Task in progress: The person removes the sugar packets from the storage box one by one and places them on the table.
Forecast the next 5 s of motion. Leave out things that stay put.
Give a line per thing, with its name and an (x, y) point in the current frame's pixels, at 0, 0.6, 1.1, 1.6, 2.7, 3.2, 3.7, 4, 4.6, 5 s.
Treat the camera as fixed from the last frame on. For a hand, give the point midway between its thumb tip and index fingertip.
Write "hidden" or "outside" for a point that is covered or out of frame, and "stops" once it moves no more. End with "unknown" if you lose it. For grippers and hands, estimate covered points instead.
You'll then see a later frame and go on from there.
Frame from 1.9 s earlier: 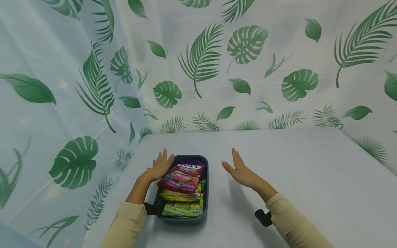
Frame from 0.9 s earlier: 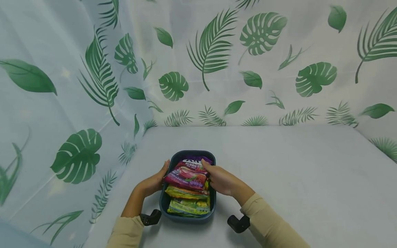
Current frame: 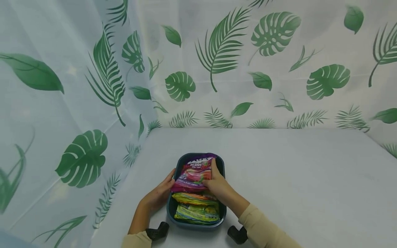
purple Fox's Berries candy packet: (194, 175) (197, 172) (213, 167) (249, 154) (258, 154) (256, 158) (257, 160) (257, 161) (257, 160) (262, 161)
right hand: (214, 168) (216, 165) (234, 157) (270, 147) (277, 148) (277, 154) (278, 160) (276, 162) (266, 158) (241, 160)

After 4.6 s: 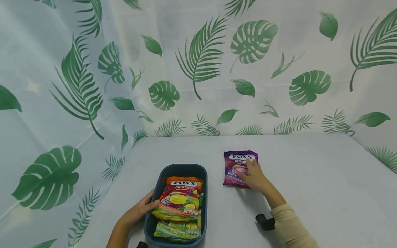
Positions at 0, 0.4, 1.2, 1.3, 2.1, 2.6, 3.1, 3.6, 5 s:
orange Fox's Fruits candy packet: (179, 198) (179, 198) (179, 198) (179, 198) (178, 198) (178, 197) (177, 196) (179, 195) (253, 151)
right hand: (249, 167) (222, 169) (190, 190) (189, 189) (194, 186) (197, 186) (196, 189) (200, 188) (272, 143)

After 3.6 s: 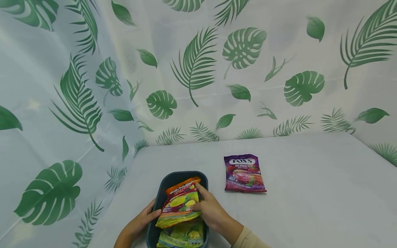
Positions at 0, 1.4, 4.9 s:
orange Fox's Fruits candy packet: (180, 203) (250, 154) (287, 178)
right hand: (200, 194) (269, 145) (311, 183)

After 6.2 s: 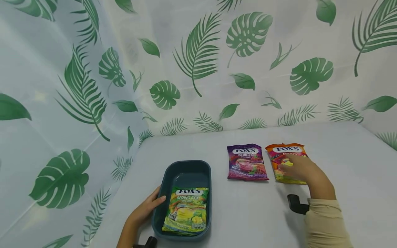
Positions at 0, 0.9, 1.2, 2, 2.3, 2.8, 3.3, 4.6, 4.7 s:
green Fox's Spring Tea candy packet: (187, 210) (187, 210) (182, 210) (181, 210) (179, 208) (179, 204) (178, 202) (182, 190) (185, 187)
right hand: (287, 163) (197, 186) (199, 189) (203, 189) (201, 187) (204, 186) (198, 186) (208, 177) (213, 174)

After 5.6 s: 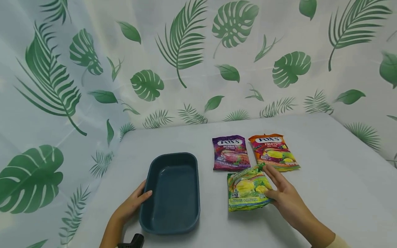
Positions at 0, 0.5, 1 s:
green Fox's Spring Tea candy packet: (249, 188) (254, 197) (256, 198)
right hand: (271, 176) (277, 192) (275, 195)

